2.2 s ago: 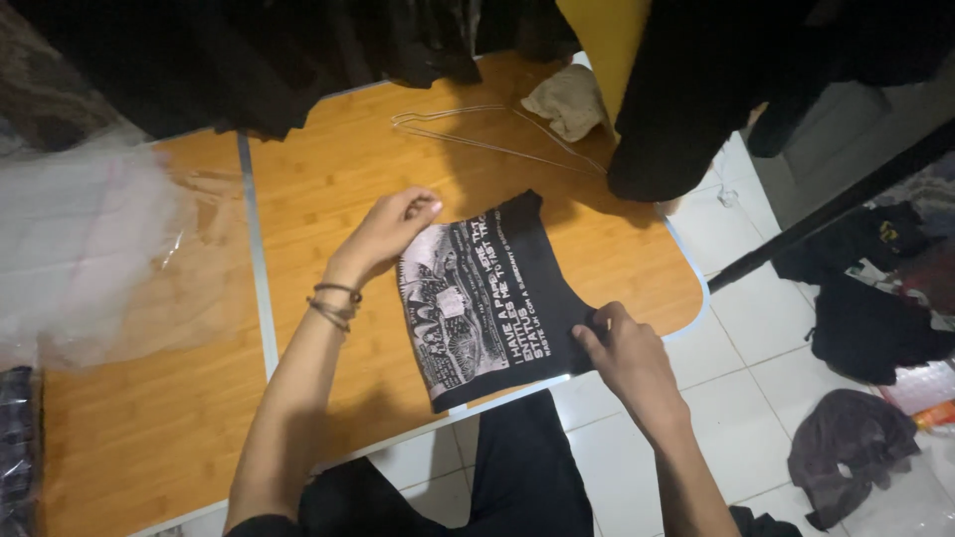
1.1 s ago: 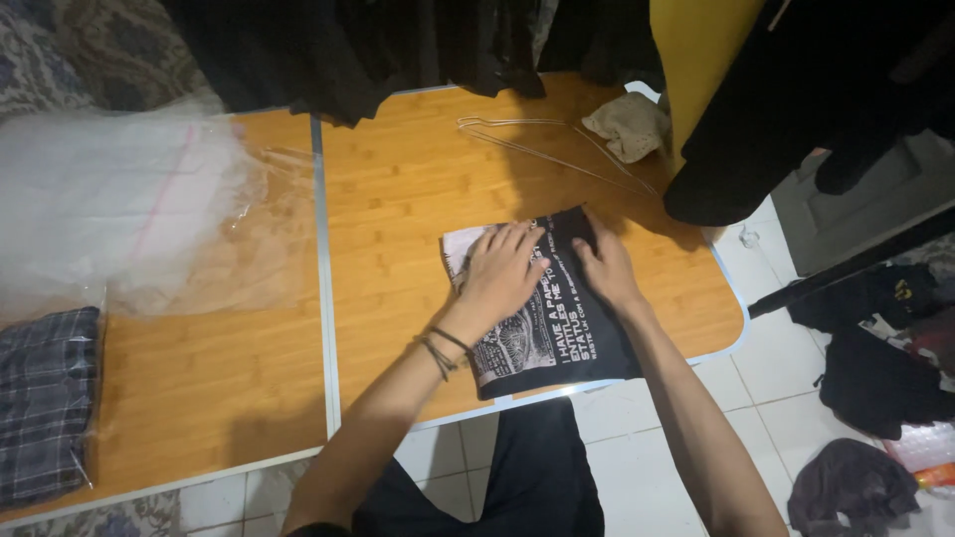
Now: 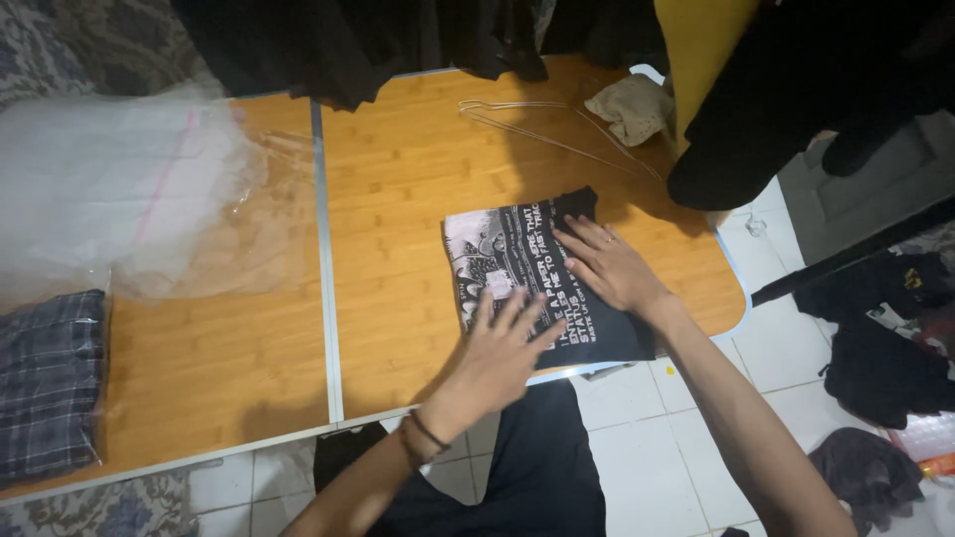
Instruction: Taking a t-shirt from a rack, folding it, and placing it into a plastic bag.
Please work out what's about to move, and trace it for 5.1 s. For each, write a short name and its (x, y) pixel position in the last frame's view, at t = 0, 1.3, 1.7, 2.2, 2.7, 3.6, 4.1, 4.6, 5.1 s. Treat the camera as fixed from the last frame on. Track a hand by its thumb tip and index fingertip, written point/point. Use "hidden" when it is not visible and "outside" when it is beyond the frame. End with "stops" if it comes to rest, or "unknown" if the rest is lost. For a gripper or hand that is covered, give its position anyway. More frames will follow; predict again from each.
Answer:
black Radiohead t-shirt: (546, 283) (542, 289) (528, 267) (452, 253) (426, 306) stops
left hand: (546, 361)/(564, 321) (627, 351)/(621, 338) (518, 290)/(518, 280) (270, 211)/(290, 185) (323, 243)/(303, 231) (443, 277)/(435, 263) (421, 262)/(421, 250) (505, 217)/(486, 232) (495, 207)/(480, 212)
right hand: (569, 264)/(557, 229) (604, 238)/(575, 210) (617, 226)/(615, 211) (571, 177)/(567, 167) (490, 201)/(477, 222) (485, 233)/(509, 218) (480, 242)/(501, 225) (486, 280)/(501, 279) (500, 285)/(520, 284)

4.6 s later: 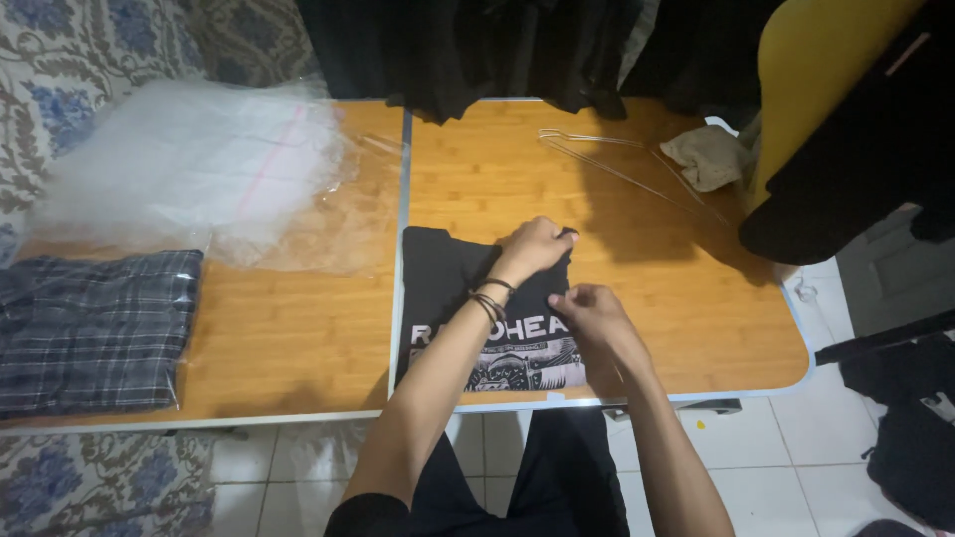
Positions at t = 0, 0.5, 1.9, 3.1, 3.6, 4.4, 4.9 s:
black Radiohead t-shirt: (491, 313) (494, 313) (497, 295) (594, 296) (603, 309) (609, 298) (642, 386)
clear plastic bag: (325, 206) (325, 206) (284, 218) (336, 282) (354, 276) (359, 269) (359, 269)
left hand: (574, 238)/(552, 251) (565, 228)/(549, 231) (364, 286)/(342, 258) (439, 386)/(430, 369) (473, 329)/(463, 326) (548, 238)/(523, 221) (505, 282)/(555, 286)
right hand: (551, 295)/(564, 296) (564, 302)/(584, 304) (512, 306)/(543, 264) (571, 302)/(601, 267) (650, 305)/(701, 295) (672, 264)/(666, 257) (727, 346)/(711, 311)

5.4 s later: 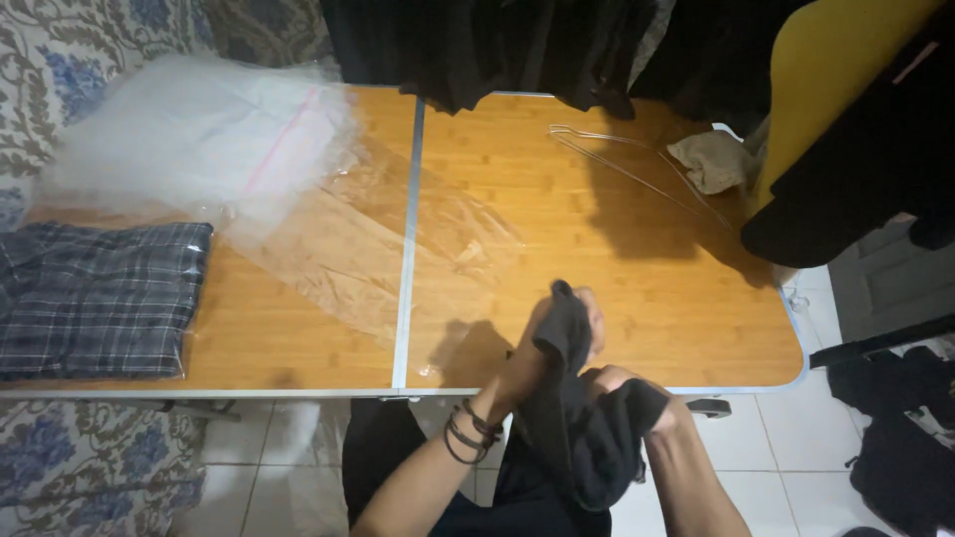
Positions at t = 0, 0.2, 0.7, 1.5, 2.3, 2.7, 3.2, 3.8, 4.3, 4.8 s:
black Radiohead t-shirt: (585, 410) (598, 406) (606, 389) (541, 359) (513, 377) (496, 382) (485, 364) (515, 340) (520, 331) (506, 295)
clear plastic bag: (380, 251) (380, 251) (380, 251) (386, 257) (374, 258) (391, 255) (385, 238) (465, 223) (490, 229) (501, 246)
left hand: (554, 295)/(579, 323) (593, 322)/(588, 355) (567, 317)/(569, 282) (449, 347)/(448, 316) (426, 299)/(428, 295) (429, 299)/(433, 293) (494, 330)/(499, 305) (463, 344)/(392, 287) (493, 340)/(485, 307) (488, 363)/(506, 338)
right hand: (620, 404)/(607, 385) (641, 420)/(617, 386) (630, 397)/(625, 382) (545, 338)/(531, 303) (492, 335)/(481, 316) (478, 335)/(474, 304) (492, 318)/(486, 302) (533, 291)/(533, 272) (532, 274)/(518, 276) (524, 237)/(517, 228)

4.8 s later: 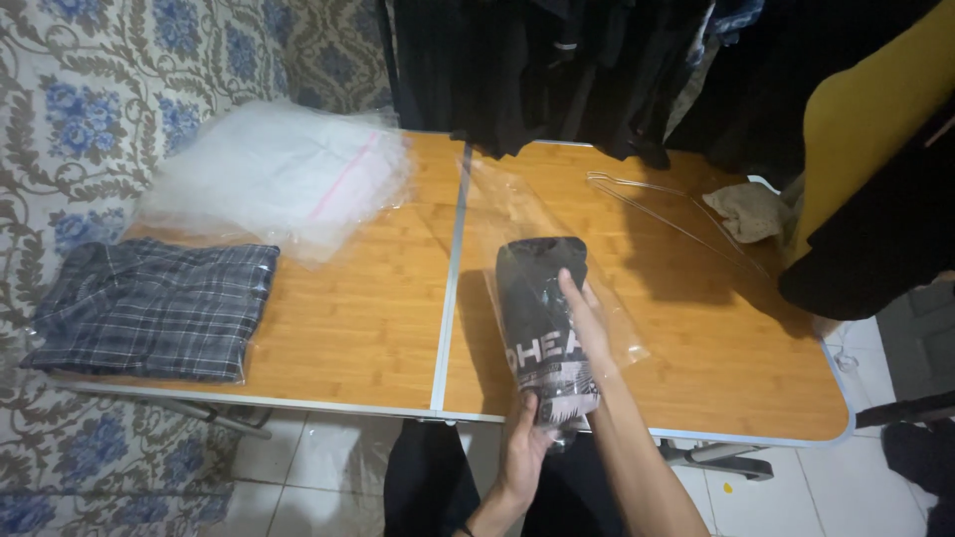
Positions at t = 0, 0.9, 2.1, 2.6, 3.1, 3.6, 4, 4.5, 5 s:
black Radiohead t-shirt: (546, 331) (562, 336) (593, 334) (577, 325) (592, 327) (600, 324) stops
clear plastic bag: (545, 283) (572, 290) (621, 297) (599, 306) (596, 309) (600, 307) (611, 308) (601, 309) (603, 315)
left hand: (529, 397)/(546, 374) (626, 392)/(620, 351) (631, 453)/(619, 411) (618, 443)/(592, 360) (595, 422)/(584, 364) (587, 418)/(572, 360) (580, 412)/(601, 368) (594, 420)/(620, 367) (602, 446)/(628, 388)
right hand: (565, 275)/(557, 267) (550, 323)/(540, 266) (584, 285)/(585, 244) (593, 286)/(588, 248) (576, 320)/(580, 283) (553, 330)/(565, 286) (557, 338)/(578, 300) (553, 329)/(559, 280) (535, 342)/(520, 307)

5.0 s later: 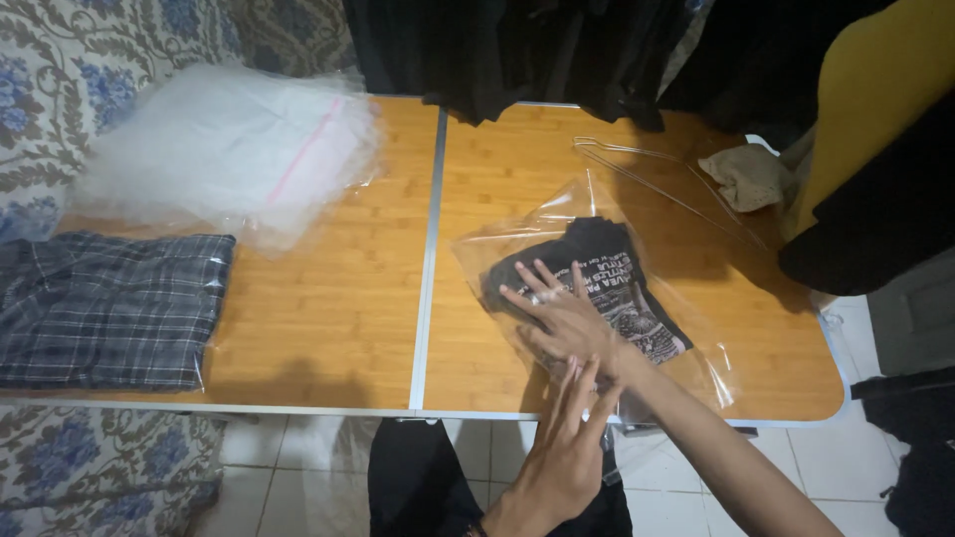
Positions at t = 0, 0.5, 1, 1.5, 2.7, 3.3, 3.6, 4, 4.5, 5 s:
black Radiohead t-shirt: (586, 301) (578, 306) (577, 312) (560, 284) (527, 275) (525, 276) (526, 275) (524, 277) stops
clear plastic bag: (589, 301) (584, 309) (584, 311) (574, 295) (543, 300) (536, 297) stops
left hand: (587, 440)/(614, 381) (543, 366)/(519, 320) (538, 336)/(497, 289) (525, 305)/(495, 260) (551, 378)/(517, 326) (549, 377)/(494, 338) (549, 381)/(500, 340) (565, 387)/(513, 336) (566, 393)/(504, 347) (561, 394)/(502, 350)
right hand: (518, 328)/(502, 291) (542, 319)/(541, 279) (569, 339)/(578, 291) (549, 314)/(559, 273) (523, 318)/(527, 280) (535, 313)/(549, 266) (534, 310)/(552, 262) (532, 326)/(548, 274) (524, 339)/(539, 286) (527, 349)/(539, 295)

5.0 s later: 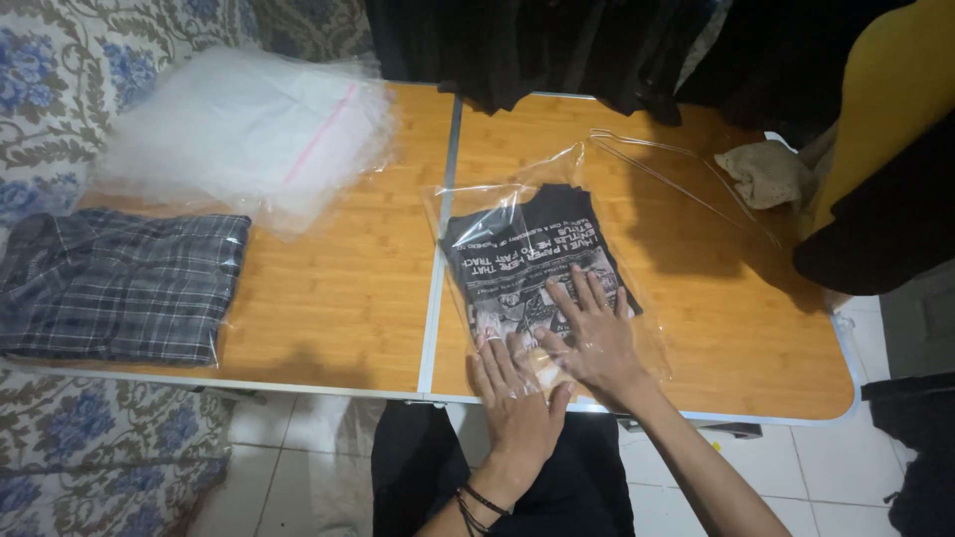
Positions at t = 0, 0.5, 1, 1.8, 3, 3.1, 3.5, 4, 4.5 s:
black Radiohead t-shirt: (539, 270) (539, 275) (534, 267) (524, 234) (520, 232) (520, 232) (516, 236) (514, 230) (517, 242)
clear plastic bag: (546, 285) (546, 291) (542, 285) (536, 284) (537, 286) (537, 286) (536, 286) (520, 282) (520, 291)
left hand: (570, 383)/(512, 337) (582, 414)/(532, 354) (586, 439)/(547, 375) (589, 438)/(550, 369) (569, 485)/(578, 442) (538, 425)/(551, 417) (505, 221)/(469, 190) (505, 226)/(471, 186) (500, 250)/(495, 242)
right hand: (537, 337)/(551, 283) (541, 349)/(543, 299) (526, 322)/(527, 281) (521, 288)/(537, 250) (607, 400)/(582, 369) (637, 367)/(607, 351) (552, 241)/(560, 199) (549, 246)/(562, 207) (580, 252)/(575, 228)

